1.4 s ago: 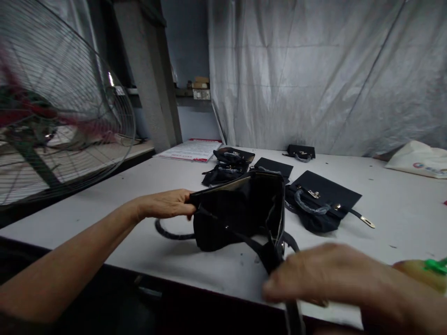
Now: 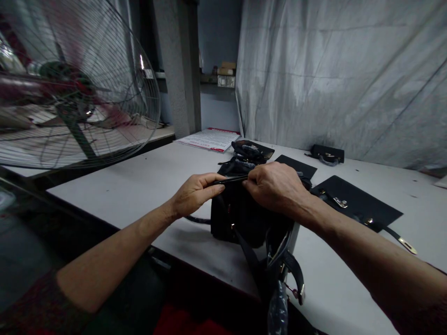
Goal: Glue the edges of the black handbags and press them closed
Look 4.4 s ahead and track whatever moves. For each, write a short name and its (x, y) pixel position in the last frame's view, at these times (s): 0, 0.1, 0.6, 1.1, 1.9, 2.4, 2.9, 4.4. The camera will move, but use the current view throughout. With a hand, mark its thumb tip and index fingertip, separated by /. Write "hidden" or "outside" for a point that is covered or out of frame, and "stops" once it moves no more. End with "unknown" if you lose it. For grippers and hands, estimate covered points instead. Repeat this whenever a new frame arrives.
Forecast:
black handbag with wrapped handles: (255, 223) (255, 222) (256, 224) (260, 218) (259, 219) (262, 221) (260, 216) (262, 216)
left hand: (225, 187)/(230, 183) (225, 188)/(230, 183) (229, 188)/(231, 186) (229, 182)/(228, 186) (232, 186)/(230, 189) (254, 184)/(246, 188) (255, 186)/(248, 190) (258, 189)/(249, 192)
right hand: (248, 180)/(254, 187) (248, 180)/(254, 186) (249, 179)/(254, 186) (264, 183)/(265, 186) (263, 181)/(261, 178) (279, 184)/(278, 176) (282, 179)/(274, 168) (282, 177)/(278, 176)

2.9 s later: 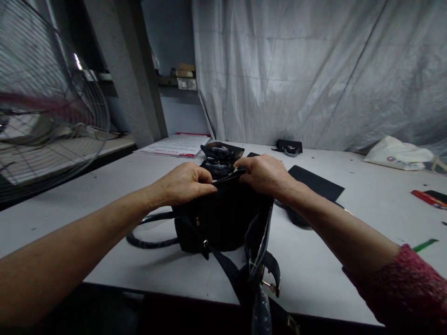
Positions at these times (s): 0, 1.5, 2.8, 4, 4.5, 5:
black handbag with wrapped handles: (225, 219) (226, 219) (231, 220) (235, 221) (235, 225) (233, 221)
left hand: (215, 190)/(211, 194) (218, 192)/(211, 196) (237, 181)/(230, 186) (218, 170)/(218, 174) (220, 173)/(219, 174) (222, 173)/(226, 171)
right hand: (243, 177)/(234, 168) (242, 176)/(239, 175) (252, 173)/(251, 173) (256, 157)/(260, 159) (230, 177)/(232, 170) (234, 169)/(233, 172)

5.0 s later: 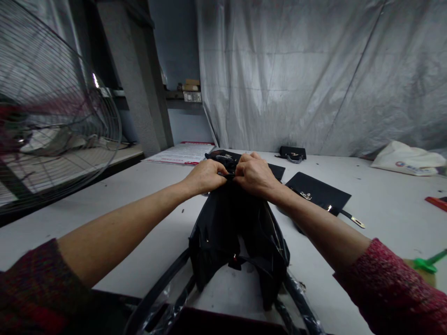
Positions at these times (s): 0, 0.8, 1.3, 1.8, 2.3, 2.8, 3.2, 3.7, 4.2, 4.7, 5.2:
black handbag with wrapped handles: (237, 228) (233, 228) (233, 228) (230, 230) (219, 225) (224, 222) (236, 219) (239, 218) (238, 219) stops
left hand: (226, 180)/(230, 179) (227, 180)/(230, 178) (226, 180)/(231, 179) (227, 181)/(231, 180) (212, 177)/(207, 181) (216, 185)/(226, 169) (246, 194)/(246, 192) (250, 183)/(246, 183) (251, 180)/(246, 182) (250, 179)/(246, 180) (239, 183)/(236, 183)
right hand: (237, 176)/(237, 179) (235, 174)/(235, 179) (235, 180)/(233, 183) (237, 178)/(236, 181) (257, 173)/(255, 169) (264, 223)/(269, 201) (274, 209)/(276, 203) (282, 198)/(283, 196) (276, 189)/(274, 188) (262, 183)/(261, 185) (255, 182)/(255, 184)

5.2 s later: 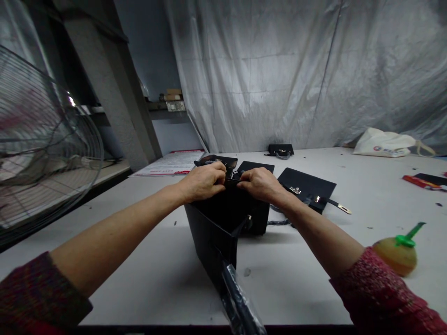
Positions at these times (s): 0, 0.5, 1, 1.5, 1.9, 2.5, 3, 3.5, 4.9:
black handbag with wrapped handles: (223, 221) (223, 218) (223, 219) (223, 220) (236, 223) (239, 225) (237, 225) (238, 225) (244, 230)
left hand: (224, 187)/(221, 188) (217, 180)/(215, 182) (216, 178)/(212, 181) (216, 179)/(212, 181) (209, 193)/(211, 172) (217, 188)/(214, 187) (215, 184)/(210, 186) (216, 193)/(211, 183) (222, 188)/(219, 185)
right hand: (240, 184)/(241, 186) (241, 184)/(242, 186) (241, 183)/(241, 185) (228, 183)/(230, 183) (236, 190)/(239, 193) (237, 191)/(239, 195) (235, 192)/(238, 196) (230, 185)/(232, 189) (239, 187)/(243, 192)

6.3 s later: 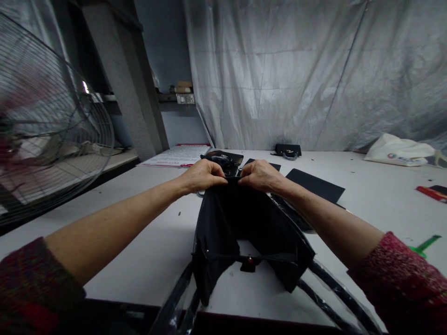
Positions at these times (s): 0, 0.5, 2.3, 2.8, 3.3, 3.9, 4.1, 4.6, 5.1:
black handbag with wrapped handles: (246, 227) (248, 226) hidden (237, 176) (242, 223) (231, 224) (230, 225) (227, 223) (228, 221)
left hand: (228, 183)/(224, 182) (231, 182)/(230, 182) (172, 151)/(172, 141) (192, 185)/(188, 185) (192, 218)/(200, 206) (194, 208)/(197, 195) (194, 204)/(197, 196) (196, 197)/(198, 191) (196, 194)/(196, 195)

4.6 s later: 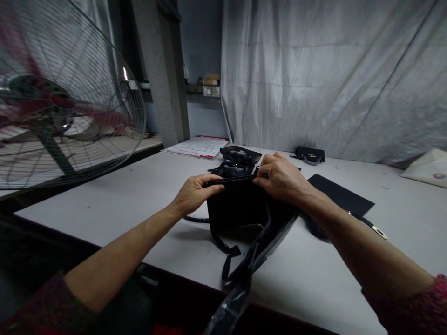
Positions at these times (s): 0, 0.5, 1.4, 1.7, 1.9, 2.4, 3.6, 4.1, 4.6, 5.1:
black handbag with wrapped handles: (250, 216) (251, 214) (251, 214) (251, 213) (252, 214) (252, 214) (248, 213) (268, 216) (267, 218) (251, 201)
left hand: (224, 187)/(224, 182) (224, 184)/(223, 185) (223, 184)/(222, 187) (229, 185)/(222, 190) (233, 183)/(222, 190) (254, 182)/(253, 183) (262, 179)/(258, 182) (246, 180)/(242, 180) (252, 179)/(255, 177) (230, 172)/(226, 172)
right hand: (254, 180)/(259, 185) (255, 180)/(259, 184) (263, 178)/(263, 181) (263, 177)/(263, 181) (264, 178)/(263, 181) (284, 163)/(287, 167) (270, 176)/(266, 175) (259, 177)/(261, 175) (263, 178)/(263, 174) (301, 170)/(303, 171)

